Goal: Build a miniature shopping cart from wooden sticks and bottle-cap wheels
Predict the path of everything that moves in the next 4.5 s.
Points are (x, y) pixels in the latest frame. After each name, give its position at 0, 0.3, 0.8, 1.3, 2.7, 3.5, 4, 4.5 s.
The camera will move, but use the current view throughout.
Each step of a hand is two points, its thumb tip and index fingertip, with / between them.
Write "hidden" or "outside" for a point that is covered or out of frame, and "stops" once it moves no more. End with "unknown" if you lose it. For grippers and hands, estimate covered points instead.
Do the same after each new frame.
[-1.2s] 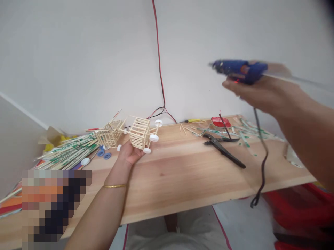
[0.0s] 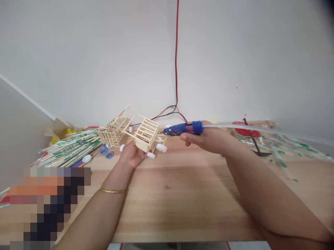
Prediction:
wooden stick shopping cart with white wheels: (148, 135) (148, 135) (150, 138) (151, 139) (151, 138) (152, 138) (149, 136) (142, 131)
blue hot glue gun: (184, 129) (183, 131) (183, 133) (183, 134) (183, 139) (182, 139) (194, 127) hidden
right hand: (179, 136)/(187, 144) (177, 138)/(184, 142) (176, 142)/(177, 139) (176, 143)/(174, 138) (177, 150)/(171, 142) (176, 149)/(172, 143) (182, 138)/(185, 136) unknown

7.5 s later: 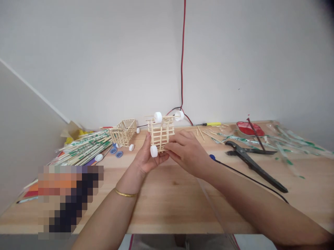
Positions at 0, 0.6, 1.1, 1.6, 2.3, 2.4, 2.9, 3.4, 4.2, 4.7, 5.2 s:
wooden stick shopping cart with white wheels: (162, 133) (162, 133) (160, 132) (159, 131) (161, 133) (161, 132) (162, 133) (163, 135) (165, 135) (165, 136) (169, 133)
left hand: (148, 132)/(165, 138) (152, 134)/(165, 137) (157, 140)/(164, 137) (165, 146)/(168, 133) (167, 149)/(173, 135) (167, 149)/(173, 134) (164, 147)/(172, 134) (165, 146)/(173, 136) (155, 136)/(171, 140) (152, 134)/(170, 140) (160, 146)/(170, 142)
right hand: (167, 150)/(165, 151) (170, 150)/(167, 151) (172, 148)/(168, 147) (170, 145)/(174, 140) (171, 147)/(173, 142) (171, 146)/(172, 142) (169, 147)/(173, 144) (171, 150)/(174, 143) (179, 146)/(176, 140) (174, 151)/(170, 145) (175, 144)/(174, 139)

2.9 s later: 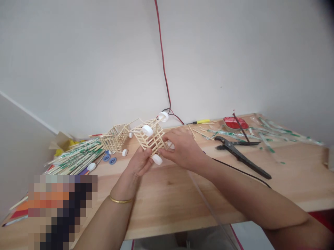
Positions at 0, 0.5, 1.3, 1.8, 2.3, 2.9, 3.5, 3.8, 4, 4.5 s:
wooden stick shopping cart with white wheels: (151, 136) (153, 137) (154, 138) (154, 139) (158, 135) (156, 137) (149, 140) (152, 143) stops
left hand: (153, 149)/(161, 136) (154, 149)/(163, 138) (145, 140)/(162, 142) (142, 138)/(161, 141) (150, 149)/(161, 144) (154, 143)/(159, 148) (147, 140)/(154, 136) (149, 141)/(155, 138) (150, 141)/(156, 140) (150, 142)/(157, 141)
right hand: (159, 149)/(163, 145) (161, 152)/(164, 145) (167, 147)/(164, 141) (164, 152)/(160, 147) (165, 145)/(164, 140) (164, 146)/(162, 141) (158, 148)/(154, 141) (161, 144)/(159, 146) stops

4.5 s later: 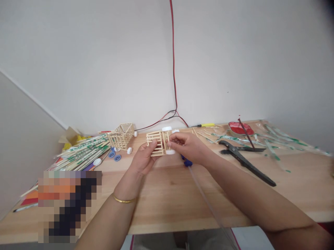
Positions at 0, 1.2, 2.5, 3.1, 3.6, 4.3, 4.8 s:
wooden stick shopping cart with white wheels: (159, 142) (157, 141) (159, 138) (160, 139) (161, 139) (163, 145) (166, 147)
left hand: (157, 141)/(163, 140) (155, 139)/(161, 137) (136, 134)/(150, 133) (138, 135)/(152, 134) (139, 136)/(152, 135) (158, 145)/(166, 144) (163, 150)/(170, 147)
right hand: (168, 144)/(167, 146) (167, 148)/(170, 147) (189, 135)/(188, 136) (187, 138)/(185, 139) (188, 137)/(186, 138) (174, 141)/(174, 130) (178, 143)/(172, 139)

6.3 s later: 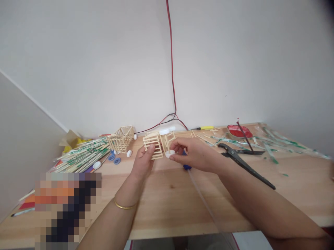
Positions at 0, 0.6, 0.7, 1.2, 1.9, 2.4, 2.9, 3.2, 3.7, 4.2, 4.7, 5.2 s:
wooden stick shopping cart with white wheels: (158, 145) (155, 144) (155, 144) (156, 141) (159, 143) (161, 147) (163, 150) (164, 153) (165, 153) (165, 153) (165, 153) (164, 151)
left hand: (155, 144)/(161, 142) (152, 143)/(157, 140) (151, 142)/(156, 140) (140, 141)/(151, 136) (138, 143)/(151, 138) (143, 145)/(156, 141) (149, 148)/(162, 144) (154, 151)/(166, 147) (155, 150)/(168, 149) (156, 150)/(167, 149) (154, 148)/(166, 147) (154, 145)/(165, 144)
right hand: (172, 157)/(173, 153) (171, 158)/(173, 149) (172, 156)/(171, 148) (181, 143)/(181, 141) (186, 137)/(183, 138) (178, 148)/(174, 143) (172, 152)/(169, 148) (171, 149)/(170, 150) (170, 148)/(169, 150) (171, 149)/(168, 149) (171, 150)/(169, 148) (172, 146)/(172, 145)

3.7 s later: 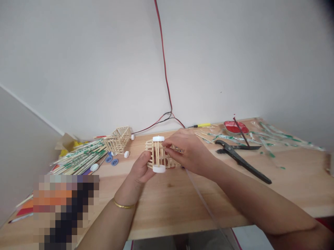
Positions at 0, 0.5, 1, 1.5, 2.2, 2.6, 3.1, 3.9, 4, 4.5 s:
wooden stick shopping cart with white wheels: (161, 153) (161, 153) (161, 153) (160, 151) (149, 141) (150, 141) (157, 144) (167, 148) (167, 148) (182, 147)
left hand: (150, 151)/(164, 149) (151, 151)/(163, 149) (150, 149)/(162, 147) (150, 146)/(161, 144) (156, 153)/(155, 146) (157, 159)/(158, 147) (166, 164)/(162, 163) (169, 165)/(170, 167) (169, 164)/(171, 167) (140, 145)/(143, 138)
right hand: (165, 148)/(165, 150) (166, 148)/(164, 149) (167, 149)/(165, 148) (168, 146)/(167, 145) (180, 133)/(179, 135) (182, 132)/(180, 134) (179, 133)/(177, 134) (176, 134)/(174, 133) (178, 132)/(175, 133) (184, 123)/(180, 123)

